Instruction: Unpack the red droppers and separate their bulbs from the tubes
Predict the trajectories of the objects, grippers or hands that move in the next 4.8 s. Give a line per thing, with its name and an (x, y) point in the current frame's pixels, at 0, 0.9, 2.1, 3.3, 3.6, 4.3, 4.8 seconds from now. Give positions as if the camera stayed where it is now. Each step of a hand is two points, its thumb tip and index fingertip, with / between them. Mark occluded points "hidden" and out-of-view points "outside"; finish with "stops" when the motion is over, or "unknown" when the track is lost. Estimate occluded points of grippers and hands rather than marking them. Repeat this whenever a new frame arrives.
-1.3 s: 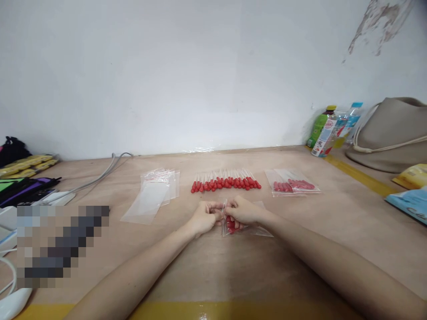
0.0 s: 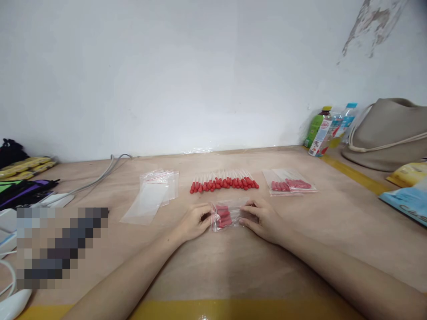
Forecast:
bunch of red-bulb droppers: (225, 212) (214, 207) (181, 181) (188, 185) (188, 185) hidden hidden
bunch of red-bulb droppers: (225, 222) hidden (225, 208) (225, 214) (223, 214) (182, 182) (191, 182)
left hand: (218, 216)/(216, 221) (217, 213)/(218, 206) (184, 184)/(178, 182) (224, 220)/(225, 210) (222, 217)/(222, 217) (178, 183)/(179, 174) (198, 180)/(204, 179)

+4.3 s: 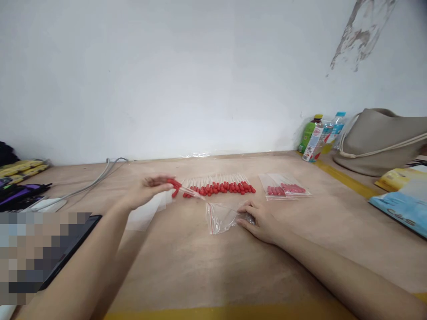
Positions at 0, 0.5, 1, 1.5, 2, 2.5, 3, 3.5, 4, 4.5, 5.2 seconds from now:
clear zip bag: (228, 218) (229, 217) (229, 217) (227, 217) (229, 223) (211, 231) (151, 216) stops
clear zip bag: (290, 185) (290, 185) (290, 185) (290, 185) (290, 185) (288, 186) (288, 187) (262, 198) (222, 228) (215, 225) (213, 225)
bunch of red-bulb droppers: (180, 187) (189, 187) (184, 191) stops
left hand: (176, 188)/(177, 179) (196, 184)/(202, 183) (209, 217)/(211, 214) (208, 227)/(209, 208) (208, 223)/(203, 215) (193, 208)/(199, 210) (146, 193)/(144, 183) (185, 206)/(187, 197) (215, 226)/(223, 214) (223, 216)/(233, 210) (226, 221)/(227, 221)
right hand: (242, 221)/(238, 213) (242, 221)/(238, 214) (241, 221)/(236, 212) (240, 231)/(233, 210) (249, 212)/(245, 198) (300, 196)/(292, 184) (299, 194)/(301, 197) (277, 184)/(280, 188) (233, 217)/(233, 216) (228, 220)/(234, 208) (230, 221)/(231, 207)

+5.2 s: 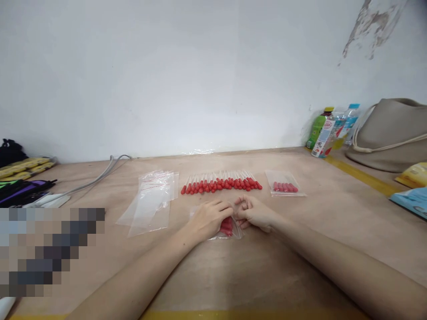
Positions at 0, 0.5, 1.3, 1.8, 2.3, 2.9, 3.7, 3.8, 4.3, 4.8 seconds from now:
clear zip bag: (217, 222) (222, 221) (224, 217) stops
bunch of red-bulb droppers: hidden hidden hidden (227, 212) (235, 211) (276, 171) (262, 182) stops
left hand: (230, 218)/(232, 218) (223, 209)/(229, 207) (223, 223)/(225, 207) (225, 220)/(226, 204) stops
right hand: (235, 218)/(236, 204) (238, 215)/(236, 211) (232, 229)/(232, 218) (232, 214)/(230, 213) (234, 213)/(230, 207) (273, 172)/(275, 167) (263, 181)/(261, 178) (264, 180)/(261, 177) (253, 196)/(254, 198) (234, 227)/(229, 214)

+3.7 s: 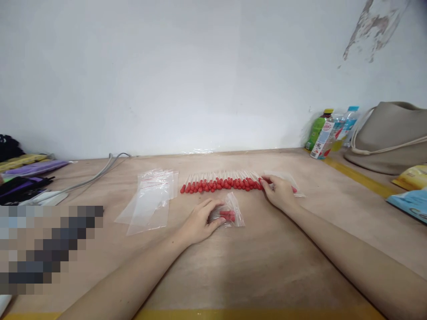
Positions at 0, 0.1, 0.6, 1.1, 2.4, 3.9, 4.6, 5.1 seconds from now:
bunch of red-bulb droppers: (227, 215) (227, 215) (227, 215) (228, 214) (238, 206) (262, 182) (264, 182) hidden
left hand: (225, 219)/(226, 205) (225, 219)/(226, 206) (224, 219)/(224, 203) (223, 216)/(226, 203) (228, 229)/(232, 203) unknown
right hand: (262, 181)/(261, 178) (263, 180)/(261, 177) (252, 196)/(253, 198) (233, 226)/(229, 213) (238, 211)/(234, 207) (263, 183)/(257, 179) (265, 181)/(263, 181) (251, 195)/(249, 192)

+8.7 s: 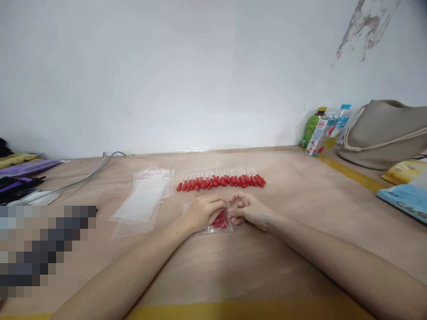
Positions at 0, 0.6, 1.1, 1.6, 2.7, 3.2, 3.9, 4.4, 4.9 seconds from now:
clear zip bag: (211, 219) (209, 219) (209, 216) (216, 215) (218, 210) stops
bunch of red-bulb droppers: hidden hidden hidden hidden (226, 205) (229, 205) (251, 180) (259, 178) (260, 180)
left hand: (223, 207)/(228, 211) (220, 207)/(226, 209) (220, 207)/(221, 212) (216, 199)/(224, 198) (217, 217)/(219, 199) stops
right hand: (225, 213)/(231, 202) (232, 212)/(227, 214) (232, 208)/(230, 214) (236, 208)/(232, 218) (230, 217)/(229, 205) (229, 211)/(225, 207) (256, 177)/(254, 174) (260, 176)/(252, 172) (251, 180)/(251, 183)

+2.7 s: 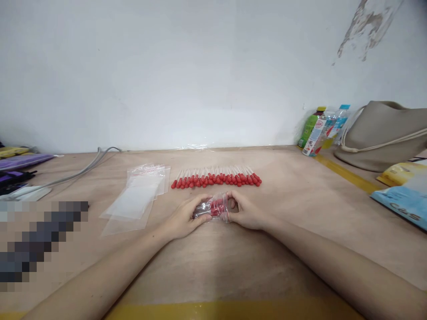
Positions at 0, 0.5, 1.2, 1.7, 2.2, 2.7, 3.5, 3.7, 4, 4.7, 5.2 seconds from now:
bunch of red-bulb droppers: (220, 204) (223, 204) (246, 179) (255, 177) (255, 180) (255, 180) hidden hidden hidden hidden hidden
bunch of red-bulb droppers: (216, 212) (217, 213) (220, 210) (220, 210) (220, 210) (221, 211) (234, 192) (245, 181) (254, 161) (233, 172) (238, 177)
right hand: (223, 216)/(223, 204) (223, 210)/(219, 205) (250, 176)/(249, 173) (255, 175)/(248, 171) (246, 179)/(246, 182) (225, 223)/(221, 210) (236, 193)/(237, 189) (248, 175)/(247, 171) (254, 162)/(257, 158) (231, 173)/(227, 167) (233, 178)/(235, 173)

